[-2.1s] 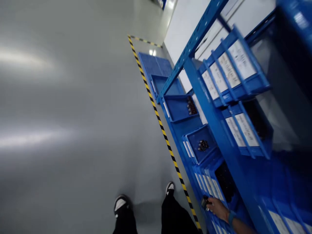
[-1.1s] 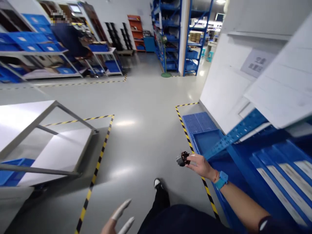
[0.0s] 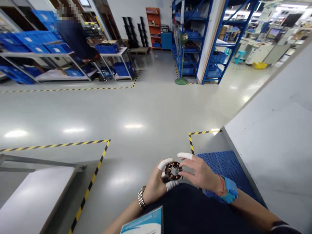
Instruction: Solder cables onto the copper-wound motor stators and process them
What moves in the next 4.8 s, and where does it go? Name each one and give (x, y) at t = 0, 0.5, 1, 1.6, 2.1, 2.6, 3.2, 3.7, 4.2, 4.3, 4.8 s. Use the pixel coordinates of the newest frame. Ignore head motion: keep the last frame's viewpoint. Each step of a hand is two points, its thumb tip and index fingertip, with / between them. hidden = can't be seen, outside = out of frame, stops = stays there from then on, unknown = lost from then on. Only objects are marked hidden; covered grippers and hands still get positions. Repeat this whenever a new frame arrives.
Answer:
copper-wound motor stator: (174, 171) (182, 95) (204, 73) (220, 63) hidden hidden (286, 57) (291, 52) (299, 50) (302, 50) (300, 47)
left hand: (178, 180)/(173, 161) (177, 95)/(185, 96) (203, 72)/(205, 74) (220, 62)/(221, 64) unknown
right hand: (182, 172)/(180, 166) (187, 88)/(186, 90) (209, 70)/(207, 72) (225, 60)/(224, 62) (249, 59)/(247, 62) (264, 56)/(263, 58) (290, 55)/(289, 56) (297, 51)/(295, 53) (302, 52)/(303, 51) (304, 51)/(305, 49) (300, 48)/(299, 46)

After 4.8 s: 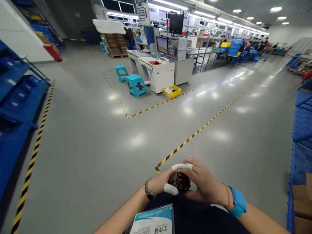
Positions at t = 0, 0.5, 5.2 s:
copper-wound motor stator: (182, 181) (213, 102) hidden
left hand: (176, 196)/(187, 168) (213, 106)/(213, 100) unknown
right hand: (185, 192)/(178, 172) (214, 103)/(213, 100) (188, 43)/(188, 44)

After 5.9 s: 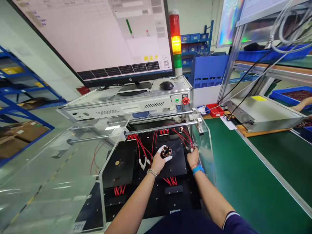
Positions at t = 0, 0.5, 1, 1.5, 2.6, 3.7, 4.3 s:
white test clip with red lead: (191, 150) (184, 138) (169, 150) (168, 152) (171, 151) stops
white test clip with red lead: (150, 162) (150, 162) (150, 162) (150, 162) (150, 162) (150, 164) (158, 161)
left hand: (172, 156)/(166, 146) (168, 161)/(168, 147) (162, 157)/(166, 152) (169, 161)/(170, 160) (169, 161)/(169, 160) (150, 168)/(149, 166) (156, 155)/(154, 157)
right hand: (190, 153)/(193, 147) (180, 140)/(185, 137) (164, 144)/(170, 143) (164, 146)/(170, 144) (171, 148)/(175, 144) (175, 143)/(182, 133) (176, 143)/(182, 132)

